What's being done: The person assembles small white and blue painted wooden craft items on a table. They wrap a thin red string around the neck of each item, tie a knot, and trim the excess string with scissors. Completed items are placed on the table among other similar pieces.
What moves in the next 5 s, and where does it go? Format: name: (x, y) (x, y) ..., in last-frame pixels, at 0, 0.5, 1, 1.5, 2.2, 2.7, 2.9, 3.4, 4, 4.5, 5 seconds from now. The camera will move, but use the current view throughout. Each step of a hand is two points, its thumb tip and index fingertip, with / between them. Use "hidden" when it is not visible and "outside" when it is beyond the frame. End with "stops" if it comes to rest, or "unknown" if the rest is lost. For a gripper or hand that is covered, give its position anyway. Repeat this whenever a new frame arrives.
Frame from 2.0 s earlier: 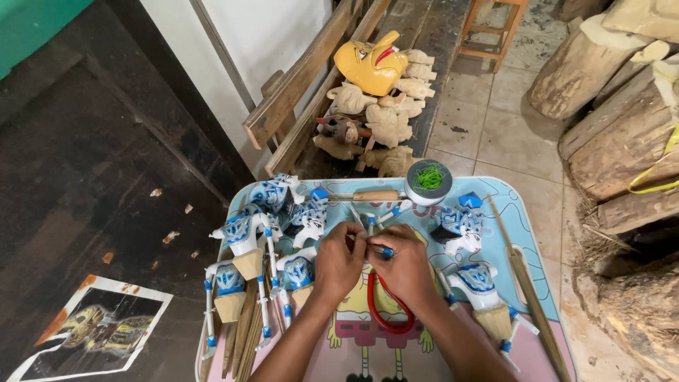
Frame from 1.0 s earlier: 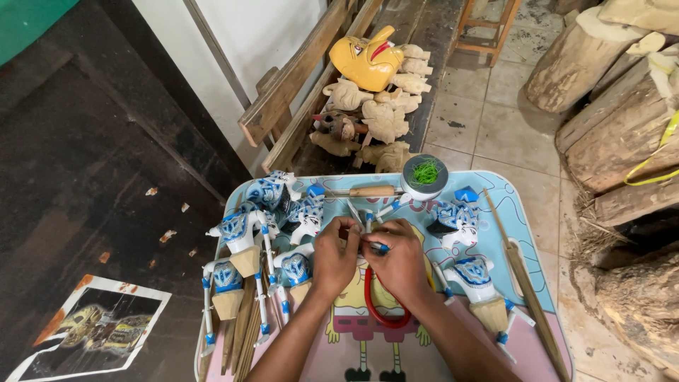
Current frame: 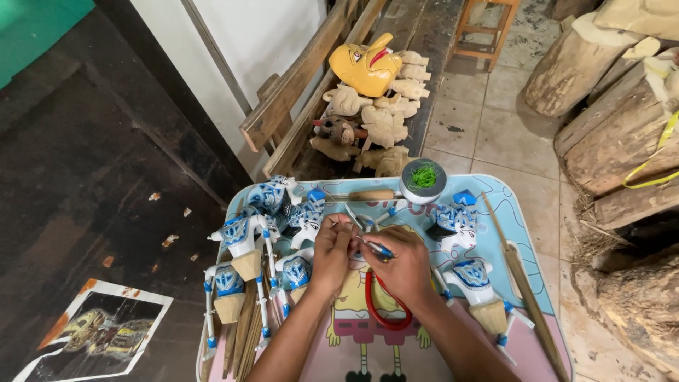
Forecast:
white and blue jointed puppet arm: (375, 246) (371, 239) (367, 236) (364, 231) (369, 229) (365, 228) (366, 229) (366, 230) (365, 232) (366, 233) (369, 238)
left hand: (347, 227)/(350, 223) (348, 227)/(349, 220) (348, 231)/(356, 227) (358, 235)/(363, 239) (358, 233)/(363, 242) (359, 231)/(365, 244) (359, 232)/(367, 245) (362, 234)/(366, 240) (360, 232)/(364, 247) (365, 237)/(357, 251) (369, 239)/(359, 253)
right hand: (364, 244)/(361, 239) (365, 242)/(360, 240) (371, 239)/(366, 240) (367, 237)/(366, 230) (369, 232)/(371, 224) (368, 237)/(365, 229) (372, 235)/(365, 231) (370, 236)/(365, 230) (366, 238)/(363, 231) (371, 243)/(364, 241) (376, 236)/(365, 237)

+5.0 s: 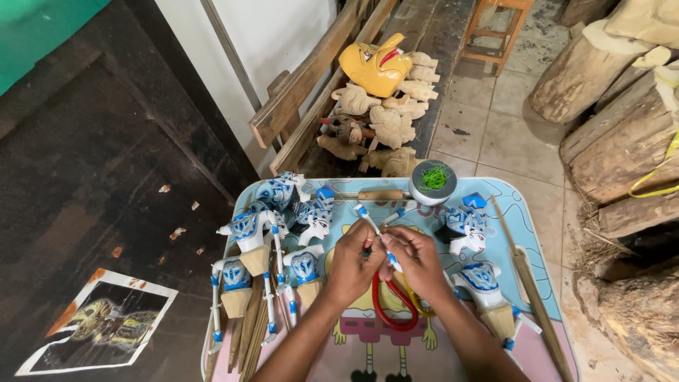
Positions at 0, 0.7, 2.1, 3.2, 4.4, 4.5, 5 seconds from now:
white and blue jointed puppet arm: (380, 237) (381, 231) (383, 217) (356, 209) stops
left hand: (381, 238)/(370, 252) (375, 234)/(372, 249) (364, 223)/(371, 228) (348, 218)/(354, 218) stops
right hand: (386, 235)/(375, 236) (384, 229)/(374, 228) (383, 234)/(381, 225) (383, 280)/(391, 250) (389, 243)/(392, 243) (394, 238)/(396, 235) (402, 256)/(394, 246)

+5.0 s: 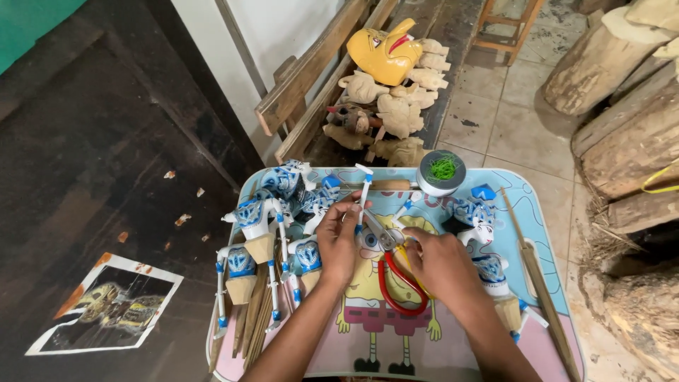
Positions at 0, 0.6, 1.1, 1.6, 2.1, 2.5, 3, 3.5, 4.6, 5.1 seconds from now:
white and blue jointed puppet arm: (363, 199) (361, 199) (351, 197) (345, 196) (342, 199) (342, 200) (349, 200) (352, 197) (352, 196) (357, 195)
red and yellow handled scissors: (394, 256) (395, 256) (393, 245) (410, 245) (400, 259) (395, 261) (393, 256) stops
left hand: (354, 207)/(360, 210) (353, 207)/(359, 209) (344, 205)/(353, 205) (337, 202)/(343, 204) (328, 205)/(332, 205) (333, 207)/(336, 211) (341, 212)/(345, 216) (342, 214)/(343, 221) (343, 214)/(347, 223) (346, 215)/(352, 226)
right hand: (410, 248)/(402, 238) (388, 272)/(403, 236) (395, 266)/(403, 212) (415, 248)/(391, 253) (420, 256)/(380, 275) (409, 258)/(377, 274) (401, 253)/(372, 267) (401, 252)/(369, 267) (399, 247)/(367, 265) (393, 251)/(371, 267)

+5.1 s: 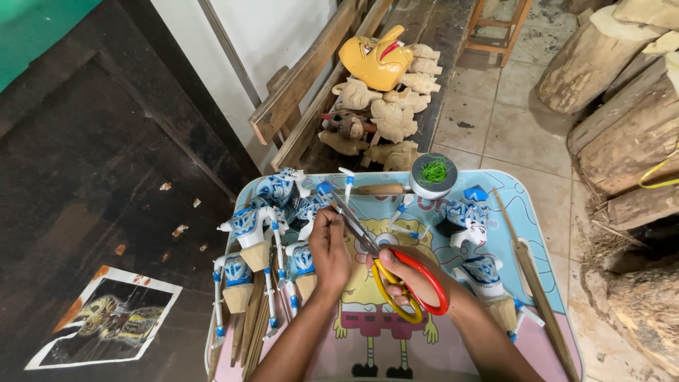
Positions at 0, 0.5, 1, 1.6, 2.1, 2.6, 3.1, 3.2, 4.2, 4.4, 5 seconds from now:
white and blue jointed puppet arm: (347, 199) (344, 198) (345, 199) (339, 201) (340, 202) (355, 208) (344, 216) (341, 219) (343, 218) (342, 218) (352, 232)
red and yellow handled scissors: (381, 256) (380, 255) (382, 256) (390, 247) (401, 243) (388, 252) (382, 265) (380, 267) (379, 274) (382, 274) (372, 291)
left hand: (337, 220)/(343, 230) (335, 219)/(341, 231) (336, 220)/(341, 233) (334, 220)/(342, 228) (333, 220)/(339, 230) (358, 227)/(363, 234) (361, 236)/(359, 239) (361, 239)/(355, 241) (376, 241)/(358, 237) (371, 239)/(357, 234) (378, 249)/(359, 233)
right hand: (383, 253)/(363, 270) (383, 254)/(366, 270) (386, 251)/(365, 270) (407, 248)/(373, 261) (385, 238)/(384, 249) (379, 246)/(379, 256) (370, 273)/(367, 258) (370, 272)/(376, 267) (359, 306)/(383, 288) (383, 322)/(393, 288) (416, 242)/(394, 222)

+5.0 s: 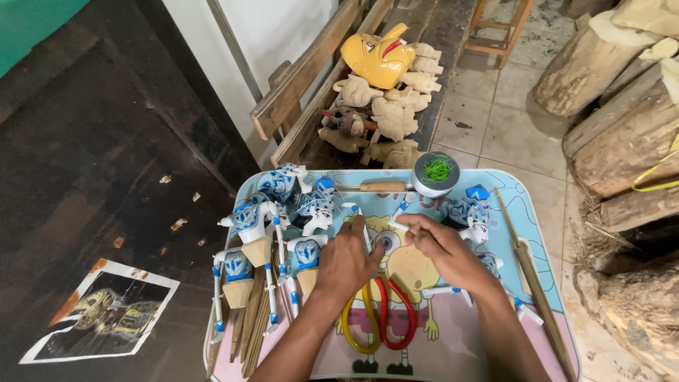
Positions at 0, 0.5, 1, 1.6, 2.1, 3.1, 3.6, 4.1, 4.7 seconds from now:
white and blue jointed puppet arm: (363, 227) (363, 264) stops
white and blue jointed puppet arm: (397, 214) (397, 215) (394, 219) (395, 219) (398, 219) (398, 245) (396, 240) (397, 237) (393, 235)
white and blue armless puppet torso: (307, 258) (307, 258) (307, 258) (307, 258) (307, 258) (307, 258) (307, 258) (307, 258) (319, 270)
left hand: (382, 246)/(363, 229) (392, 253)/(384, 216) (381, 237)/(384, 227) (368, 225)/(374, 218) (371, 219)/(373, 217) (368, 229)/(387, 230) (316, 206)/(305, 195) (323, 256)/(304, 236) (331, 258)/(312, 240)
right hand: (421, 239)/(398, 219) (408, 223)/(402, 213) (408, 219)/(406, 214) (400, 222)/(398, 219) (401, 231)/(397, 225) (424, 220)/(416, 227) (394, 223)/(393, 215) (394, 225)/(389, 227) (389, 229)/(381, 226)

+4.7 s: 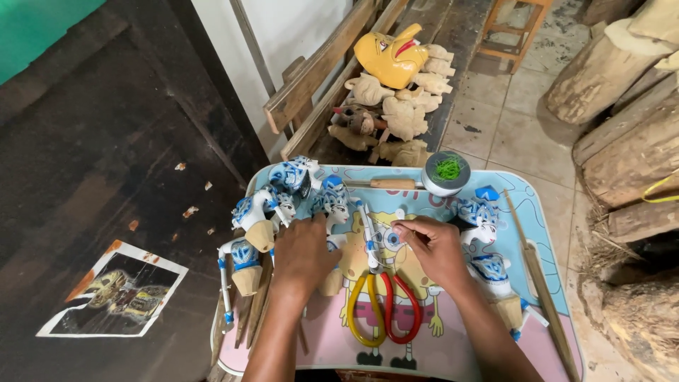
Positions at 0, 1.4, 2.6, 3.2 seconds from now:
white and blue armless puppet torso: (330, 260) (373, 236) (364, 245) (372, 244)
left hand: (339, 252)/(320, 233) (374, 236)/(359, 203) (390, 220)/(389, 215) (398, 221)/(399, 209)
right hand: (398, 225)/(390, 222) (400, 226)/(391, 220) (432, 207)/(421, 206) (431, 213)/(412, 205)

